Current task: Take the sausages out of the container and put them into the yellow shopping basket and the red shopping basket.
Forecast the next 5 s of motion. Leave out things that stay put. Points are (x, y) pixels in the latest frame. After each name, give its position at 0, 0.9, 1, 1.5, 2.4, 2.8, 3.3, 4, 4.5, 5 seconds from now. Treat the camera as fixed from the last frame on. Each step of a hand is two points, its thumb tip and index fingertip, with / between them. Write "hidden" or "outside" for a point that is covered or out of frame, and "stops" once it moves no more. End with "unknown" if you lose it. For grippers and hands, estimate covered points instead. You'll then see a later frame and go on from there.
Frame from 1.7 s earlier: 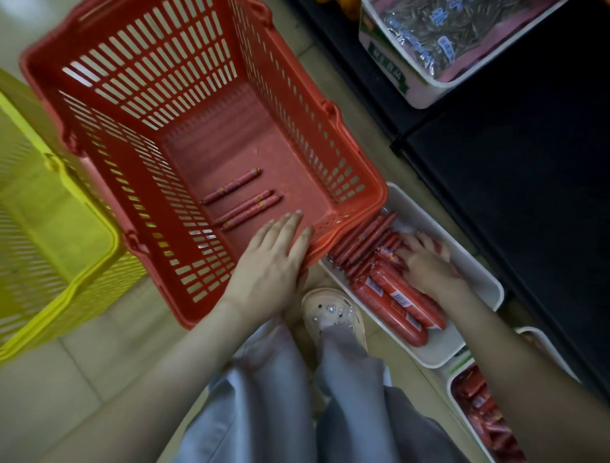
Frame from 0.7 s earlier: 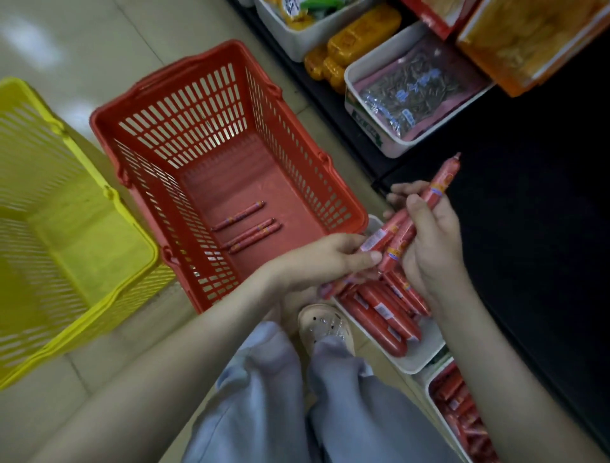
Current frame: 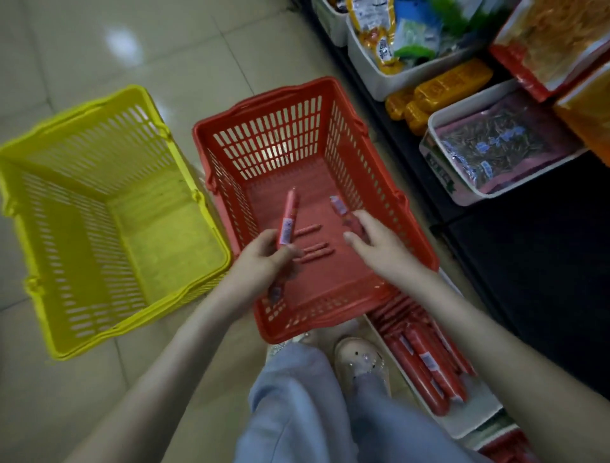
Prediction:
thin red sausage: (285, 241) (175, 238) (191, 246) (211, 266) (194, 266) (186, 265) stops
thin red sausage: (351, 221) (296, 237) (296, 235) (292, 249) (299, 279) (305, 276) (313, 274) stops
pair of thin red sausages: hidden hidden hidden hidden hidden hidden hidden (445, 331) (524, 315) (111, 282)
left hand: (295, 246)/(296, 243) (175, 251)/(171, 233) (187, 259)/(186, 242) (206, 282)/(206, 259) (212, 244)/(204, 227) (378, 301)/(360, 265) (389, 314)/(383, 273) (389, 318)/(385, 274) (458, 363)/(444, 320) (148, 318)/(157, 309)
right hand: (348, 234)/(341, 222) (302, 258)/(273, 234) (302, 249)/(280, 228) (297, 266)/(282, 236) (304, 268)/(285, 260) (437, 280)/(431, 266) (441, 346)/(462, 317) (440, 338)/(446, 327) (517, 287)/(508, 272) (110, 270)/(76, 282)

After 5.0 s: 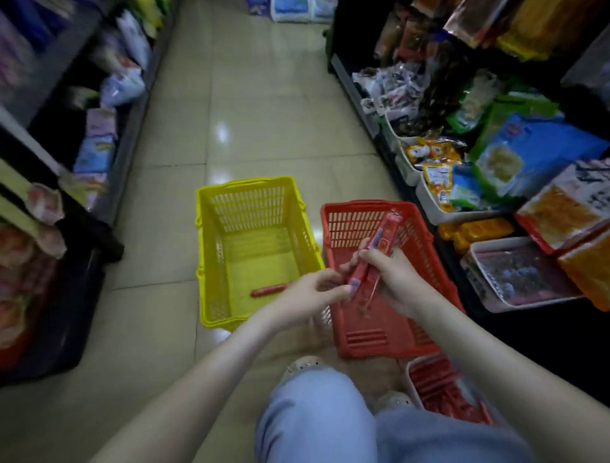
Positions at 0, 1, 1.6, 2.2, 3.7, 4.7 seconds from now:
pair of thin red sausages: (375, 260) (269, 315) (262, 325) (271, 315) stops
thick red sausage: (460, 434) (460, 434) (460, 434) (460, 434) (446, 295) (333, 279)
left hand: (348, 289)/(347, 288) (221, 309)/(212, 280) (220, 309)/(209, 284) (388, 312)/(383, 297) (354, 281)/(347, 258) (339, 271)/(333, 252)
right hand: (357, 259)/(358, 257) (263, 302)/(253, 289) (265, 325)/(242, 313) (438, 297)/(432, 282) (434, 311)/(445, 288) (336, 295)/(334, 276)

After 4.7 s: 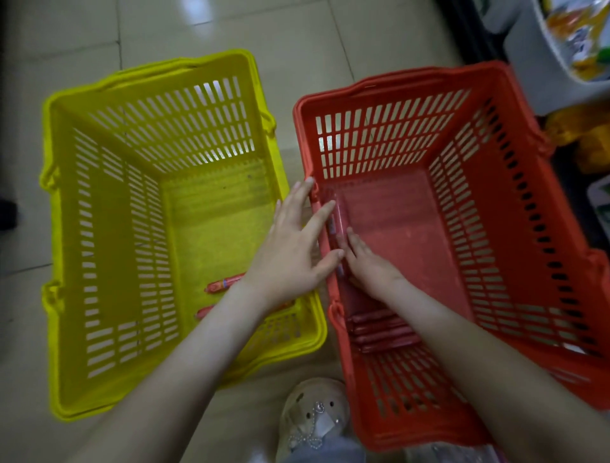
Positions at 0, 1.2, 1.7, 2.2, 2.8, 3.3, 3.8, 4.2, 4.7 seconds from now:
thick red sausage: (339, 234) (340, 215) stops
thick red sausage: outside outside outside outside (427, 274) (363, 229) (364, 214) stops
left hand: (342, 249)/(330, 202) (508, 435)/(489, 360) (490, 417)/(482, 360) (521, 460)/(515, 372) (339, 232)/(320, 176) (339, 235)/(326, 194) (527, 351)/(475, 293) (528, 427)/(551, 359) (569, 434)/(550, 361)
right hand: (344, 263)/(341, 229) outside/(495, 425) outside/(538, 459) outside (420, 295)/(428, 234) (367, 277)/(361, 223) (570, 309)/(558, 266) (556, 460)/(563, 421) (535, 460)/(505, 406)

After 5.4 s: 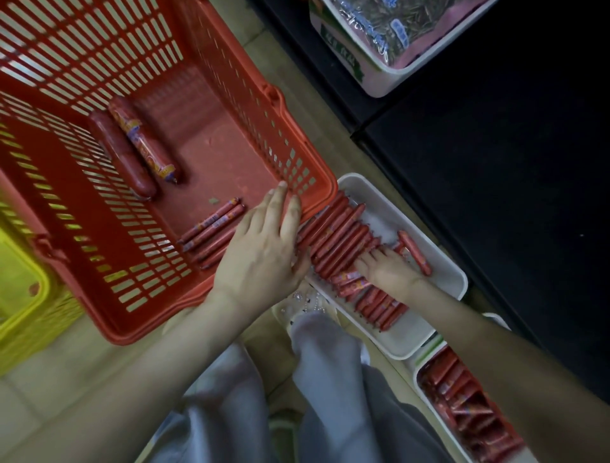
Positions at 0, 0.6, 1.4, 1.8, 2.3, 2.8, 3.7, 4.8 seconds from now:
bunch of thin red sausages: (364, 275) hidden hidden outside outside (180, 194) (200, 213) (207, 212)

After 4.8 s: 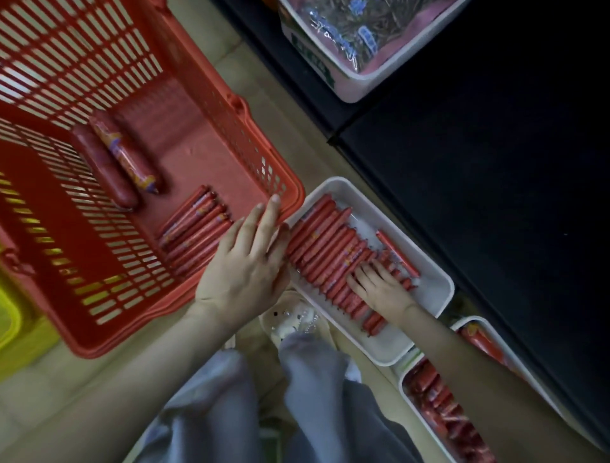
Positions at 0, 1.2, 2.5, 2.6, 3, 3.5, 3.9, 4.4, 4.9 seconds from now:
bunch of thin red sausages: (362, 280) hidden (37, 189) (116, 206) (174, 203) (168, 214) (171, 204) (171, 207) (170, 213)

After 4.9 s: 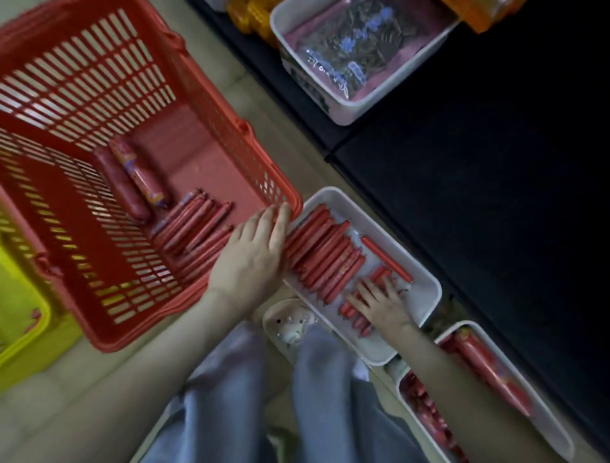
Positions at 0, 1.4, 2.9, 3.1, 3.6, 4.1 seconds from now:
bunch of thin red sausages: (370, 299) hidden (175, 220) (183, 226) (188, 243) (188, 243)
thin red sausage: (386, 259) hidden hidden hidden hidden (370, 256)

